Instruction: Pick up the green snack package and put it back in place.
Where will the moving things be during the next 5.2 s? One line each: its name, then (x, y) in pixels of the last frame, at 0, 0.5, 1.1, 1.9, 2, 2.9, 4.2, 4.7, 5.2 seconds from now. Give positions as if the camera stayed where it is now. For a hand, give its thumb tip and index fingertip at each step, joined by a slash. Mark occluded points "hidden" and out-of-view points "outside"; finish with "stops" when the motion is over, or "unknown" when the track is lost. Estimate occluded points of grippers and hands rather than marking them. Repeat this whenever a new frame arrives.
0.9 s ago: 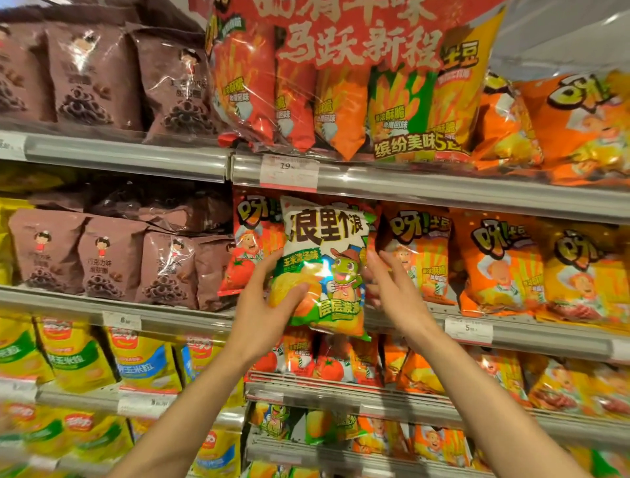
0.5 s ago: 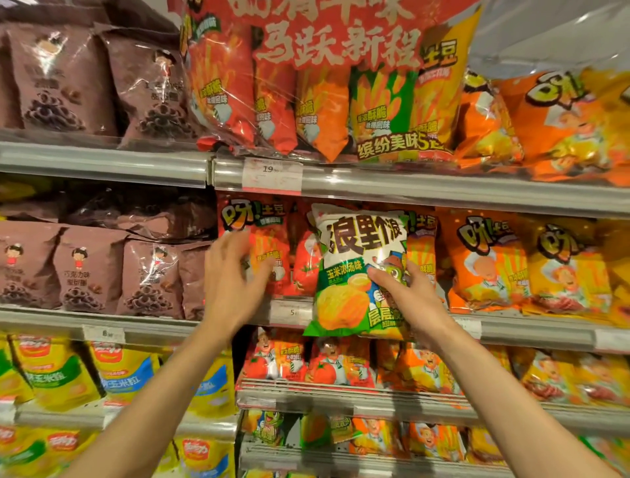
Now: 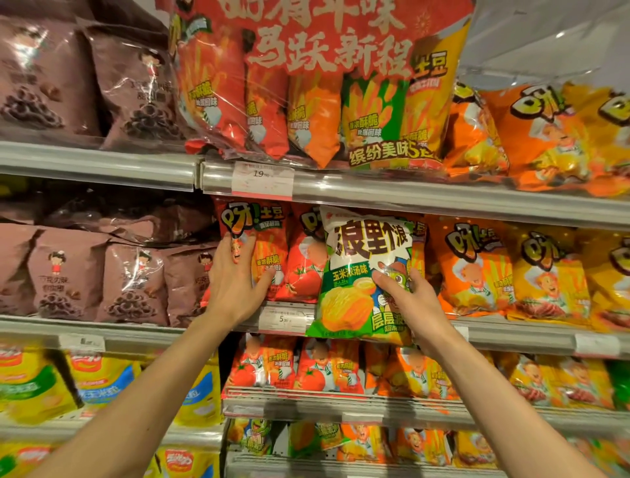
green and white corn chip bag: (365, 275) (363, 287) (392, 360) outside outside outside outside outside outside
left hand: (272, 268)/(250, 236) (325, 287)/(312, 256) (374, 361)/(365, 329) outside outside outside outside outside outside
right hand: (374, 271)/(399, 259) (378, 285)/(395, 275) (418, 361)/(423, 350) outside outside outside outside outside outside

